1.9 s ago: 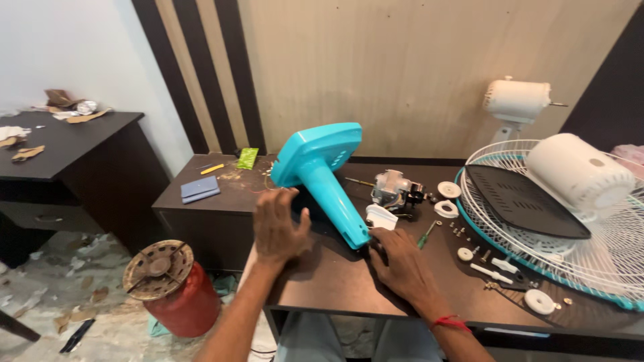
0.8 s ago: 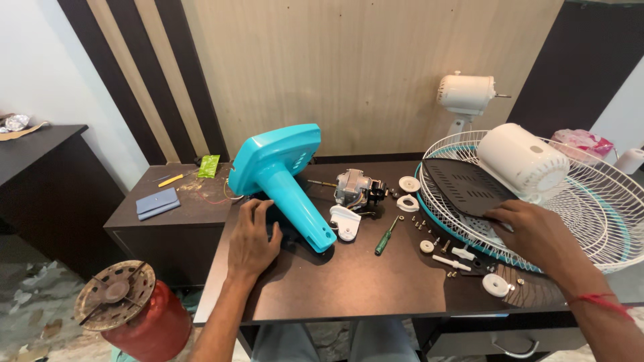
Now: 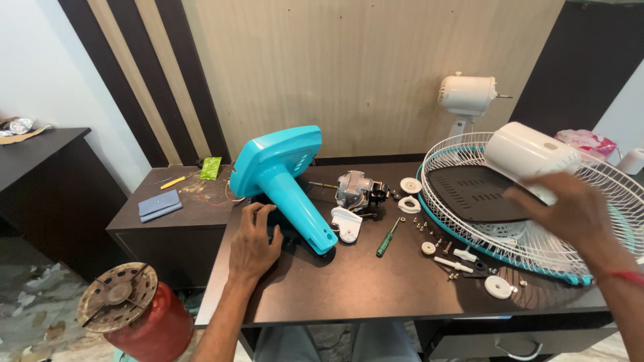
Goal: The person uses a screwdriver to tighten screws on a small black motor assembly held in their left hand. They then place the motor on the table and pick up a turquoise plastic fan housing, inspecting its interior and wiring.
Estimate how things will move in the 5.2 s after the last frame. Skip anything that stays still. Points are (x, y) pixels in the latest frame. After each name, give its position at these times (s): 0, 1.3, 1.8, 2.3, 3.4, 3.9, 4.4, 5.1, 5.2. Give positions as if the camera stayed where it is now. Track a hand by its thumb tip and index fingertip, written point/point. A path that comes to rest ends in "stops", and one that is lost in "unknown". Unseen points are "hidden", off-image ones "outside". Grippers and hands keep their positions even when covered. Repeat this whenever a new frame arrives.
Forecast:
turquoise plastic fan housing: (281, 174) (281, 174) (277, 174) (266, 172) (255, 199) (251, 209) (227, 211) (246, 212) (251, 211)
black and silver fan motor: (360, 192) (360, 192) (360, 192) (360, 192) (360, 192) (360, 192) (345, 188) (341, 181) (340, 179)
white plastic motor cover: (531, 157) (461, 154) stops
white plastic neck bracket: (346, 224) (346, 224) (346, 224) (346, 224) (346, 224) (332, 217) (323, 213) (325, 209) (324, 204)
left hand: (278, 228)/(271, 206) (283, 232)/(271, 206) (277, 225)/(261, 205) (258, 217)/(237, 203) (200, 228)/(216, 209) (225, 245)/(209, 215) (206, 249)/(197, 231) (224, 250)/(206, 224) (233, 247)/(212, 224)
right hand: (507, 198)/(523, 181) (411, 196)/(416, 189) (290, 238)/(319, 194) (292, 233)/(307, 198) (314, 251)/(305, 211) (363, 207)/(369, 174) (351, 202)/(358, 176) (352, 188)/(350, 167) (351, 184)/(350, 163)

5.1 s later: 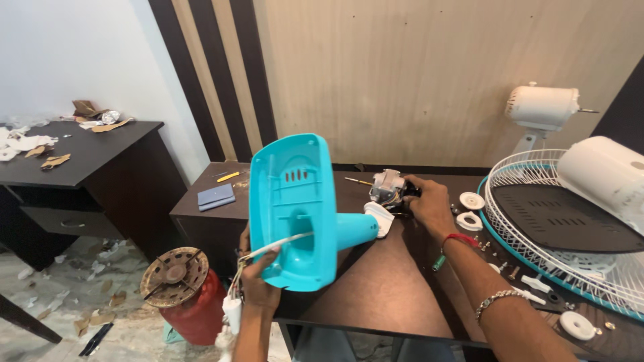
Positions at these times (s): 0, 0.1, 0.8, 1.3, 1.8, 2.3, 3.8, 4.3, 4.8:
turquoise plastic fan housing: (297, 213) (302, 212) (379, 208) (377, 215) (355, 235) (351, 245) (358, 231) (355, 213) (355, 208)
black and silver fan motor: (393, 190) (393, 187) hidden hidden (388, 168) (392, 170) (409, 168) (412, 173) (406, 179)
white plastic neck bracket: (379, 218) (379, 214) hidden hidden hidden (387, 195) hidden hidden hidden
wired switch block with capacitor: (232, 310) (237, 304) (265, 268) (269, 271) (263, 286) (258, 287) (284, 297) (289, 279) (294, 274)
white bundled power cord: (224, 340) (226, 334) (241, 281) (250, 271) (243, 283) hidden (236, 298) (242, 302) (242, 301)
left hand: (274, 250)/(258, 222) (283, 248)/(264, 222) (335, 228)/(313, 187) (338, 231)/(320, 193) (327, 245)/(316, 221) (320, 250)/(315, 232) (330, 250)/(315, 237) (331, 230)/(314, 222) (335, 231)/(318, 221)
right hand: (405, 198)/(405, 176) (404, 194)/(405, 172) (415, 166)/(414, 164) (446, 227)/(425, 185) (395, 251)/(394, 204) (389, 186)/(412, 151) (409, 195)/(411, 169) (417, 194)/(426, 176) (419, 191)/(434, 180)

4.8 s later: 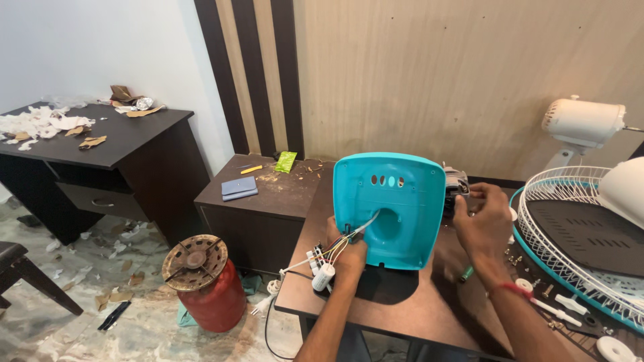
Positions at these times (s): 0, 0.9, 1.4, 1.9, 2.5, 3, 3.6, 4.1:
turquoise plastic fan housing: (387, 210) (401, 216) (387, 219) stops
wired switch block with capacitor: (320, 269) (318, 279) (316, 279) (316, 281) (319, 283) (332, 269) (387, 267) (398, 285)
white bundled power cord: (269, 295) (269, 295) hidden hidden (273, 292) (275, 260) (330, 253) (337, 251)
left hand: (362, 231)/(346, 220) (392, 299)/(374, 272) (334, 267)/(316, 237) (286, 262)/(281, 244) (278, 302)/(280, 286) (275, 261)/(277, 252) (335, 253)/(328, 229) (346, 262)/(342, 231)
right hand: (454, 199)/(471, 189) (435, 212)/(454, 197) (432, 218)/(457, 190) (409, 235)/(411, 223) (341, 263)/(317, 243) (343, 258)/(341, 243) (406, 257)/(389, 237) (417, 284)/(396, 243)

